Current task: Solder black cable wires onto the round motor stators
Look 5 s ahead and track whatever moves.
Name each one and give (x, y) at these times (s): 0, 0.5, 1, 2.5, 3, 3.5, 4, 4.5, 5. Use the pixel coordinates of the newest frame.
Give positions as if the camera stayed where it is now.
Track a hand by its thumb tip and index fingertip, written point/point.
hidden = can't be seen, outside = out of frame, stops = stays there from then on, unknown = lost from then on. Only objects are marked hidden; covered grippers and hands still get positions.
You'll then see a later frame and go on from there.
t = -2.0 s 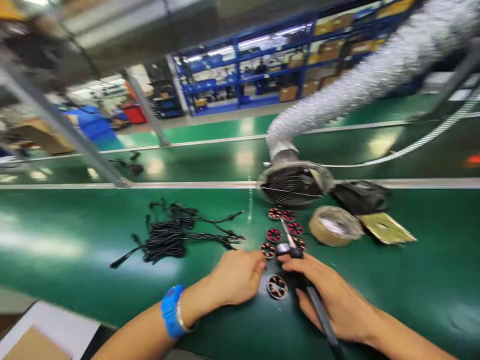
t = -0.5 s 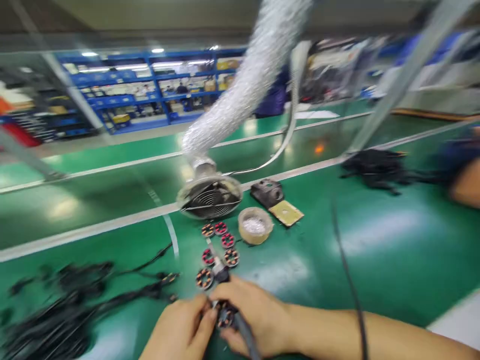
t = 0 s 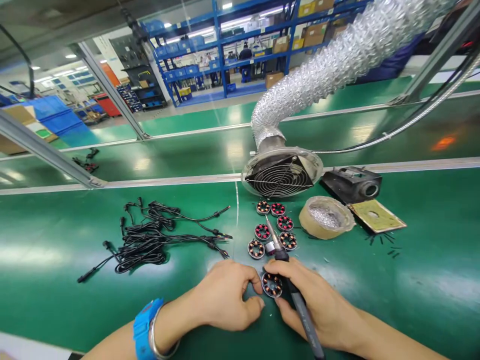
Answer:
soldering iron: (293, 288) (302, 281) (298, 285) hidden hidden (288, 291) (320, 279) (312, 285) (308, 280)
copper-wound motor stator: (271, 285) (273, 285) (274, 284) hidden hidden hidden (288, 281) hidden hidden
black cable: hidden hidden hidden hidden hidden (161, 261) (176, 265) (187, 271) (184, 271)
thin solder wire: (236, 190) (237, 178) (228, 175) (155, 164) (189, 178) (225, 192) (220, 167) (223, 158) (213, 159)
left hand: (258, 299)/(259, 298) (273, 303)/(266, 294) (258, 290)/(260, 301) (128, 182)/(142, 185) unknown
right hand: (286, 291)/(266, 272) (274, 300)/(276, 264) (285, 289)/(271, 268) unknown

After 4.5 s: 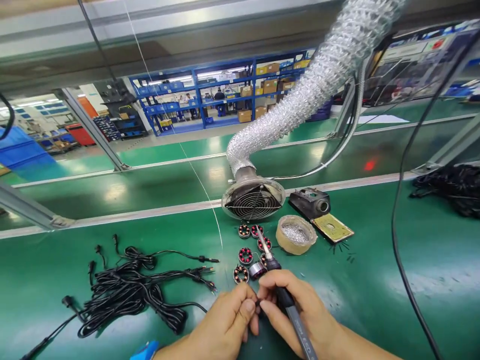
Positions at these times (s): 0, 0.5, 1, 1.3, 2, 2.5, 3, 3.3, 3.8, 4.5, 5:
soldering iron: (287, 300) (283, 297) (271, 300) (281, 297) (299, 294) (321, 309) (319, 301) (317, 307) (323, 331) (321, 333) (317, 324)
thin solder wire: (204, 190) (195, 191) (199, 196) (184, 202) (192, 199) (196, 196) (195, 202) stops
left hand: (256, 295)/(254, 318) (249, 288)/(250, 306) (252, 299)/(256, 313) (254, 307)/(255, 316) (254, 290)/(245, 308) stops
right hand: (269, 301)/(261, 289) (259, 294)/(259, 286) (257, 309)/(245, 304) (264, 291)/(254, 290) (277, 278)/(264, 273) (289, 300)/(274, 293) (285, 296)/(273, 292) (285, 303)/(271, 296) (295, 322)/(271, 311) (295, 322)/(271, 311) (293, 310)/(270, 289)

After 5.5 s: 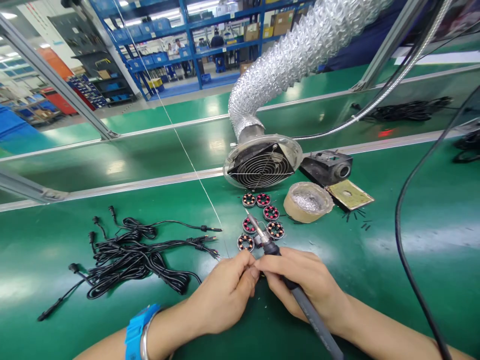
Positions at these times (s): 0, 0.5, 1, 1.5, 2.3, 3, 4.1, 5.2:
soldering iron: (295, 290) (299, 292) (298, 279) (313, 280) (355, 302) (338, 287) (300, 298) (369, 307)
thin solder wire: (194, 170) (193, 169) (187, 171) (189, 170) (191, 172) (192, 173) (194, 172) (185, 173)
left hand: (258, 266)/(253, 283) (269, 264)/(255, 280) (261, 257)/(250, 273) (261, 257)/(250, 274) (256, 261)/(251, 276) (257, 260)/(252, 278) (274, 261)/(258, 281) (267, 262)/(256, 275)
right hand: (272, 266)/(258, 269) (275, 270)/(262, 270) (275, 267)/(261, 259) (284, 257)/(269, 249) (320, 294)/(302, 289) (302, 267)/(287, 254) (282, 275)/(265, 278) (321, 288)/(296, 269)

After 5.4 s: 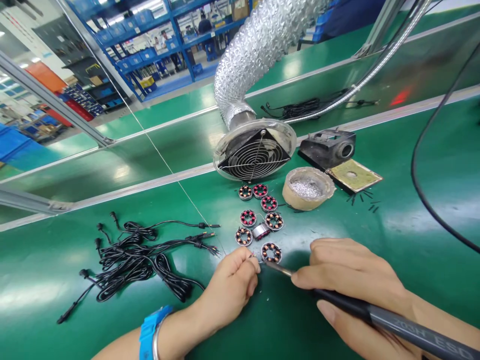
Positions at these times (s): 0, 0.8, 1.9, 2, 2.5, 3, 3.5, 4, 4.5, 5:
soldering iron: (367, 313) (373, 315) (291, 274) (288, 268) (290, 264) (291, 275) (289, 254) (296, 261) (291, 266) (293, 268)
red-wound motor stator: (261, 231) (261, 231) (261, 231) (261, 231) (261, 231) (261, 231) (258, 241) (263, 258) (268, 256) (268, 260)
copper-wound motor stator: (244, 236) (244, 236) (244, 236) (244, 236) (244, 236) (244, 236) (237, 230) stops
black cable: (179, 286) (180, 284) (171, 292) (170, 290) (167, 285) (166, 281) stops
thin solder wire: (173, 174) (175, 173) (176, 164) (171, 165) (188, 165) (204, 154) (204, 171) (187, 166) (176, 166) (179, 168)
left hand: (264, 256)/(255, 269) (261, 259)/(257, 272) (259, 254)/(251, 268) (262, 256)/(249, 267) (259, 258)/(259, 270) (246, 294)/(269, 299) (233, 239)/(234, 226) (247, 247)/(253, 244) (252, 249)/(246, 259) (249, 251)/(250, 259)
right hand: (324, 297)/(298, 292) (329, 294)/(302, 294) (271, 260)/(260, 266) (268, 255)/(256, 263) (267, 254)/(254, 254) (280, 273)/(261, 274) (269, 236)/(255, 234) (272, 265)/(264, 245) (277, 261)/(260, 249) (280, 264)/(259, 253)

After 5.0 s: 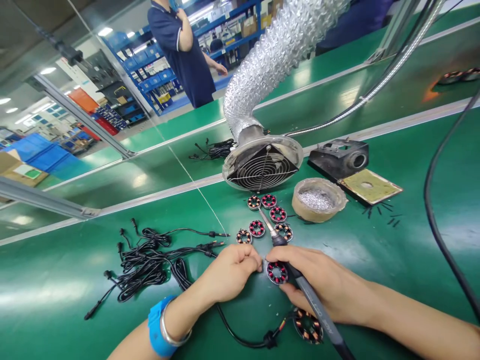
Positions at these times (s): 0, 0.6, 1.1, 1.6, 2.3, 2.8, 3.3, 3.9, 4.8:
soldering iron: (302, 282) (302, 283) (301, 284) (302, 284) (302, 271) (301, 273) (304, 271) (313, 295) (310, 278)
black cable: hidden hidden hidden hidden hidden (155, 251) (147, 271) (174, 267) (173, 272)
thin solder wire: (192, 180) (200, 180) (224, 177) (207, 180) (210, 184) (194, 181) (203, 177) (219, 169) (201, 171)
left hand: (258, 262)/(259, 270) (267, 265)/(257, 273) (258, 269)/(257, 279) (270, 272)/(261, 282) (231, 280)/(238, 291) (193, 228)/(190, 228) (153, 257)/(150, 262) (258, 268)/(262, 279) (257, 258)/(259, 272)
right hand: (289, 278)/(266, 264) (292, 278)/(267, 266) (293, 280)/(268, 268) (293, 277)/(267, 265) (289, 269)/(269, 258) (290, 265)/(270, 255) (289, 269)/(269, 250) (279, 275)/(270, 278) (274, 269)/(271, 254)

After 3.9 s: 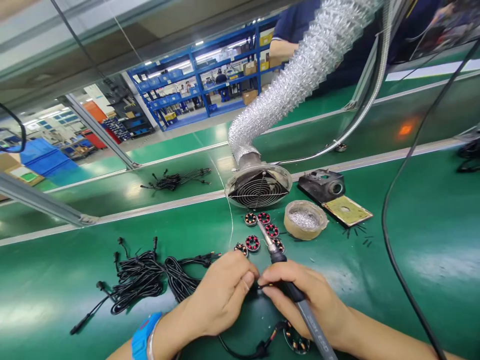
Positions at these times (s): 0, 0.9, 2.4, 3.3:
soldering iron: (297, 296) (296, 283) (290, 289) (332, 282)
thin solder wire: (223, 188) (209, 188) (201, 194) (200, 200)
right hand: (271, 281)/(263, 281) (267, 278)/(264, 262) (266, 272)/(256, 271) (304, 277)/(291, 282)

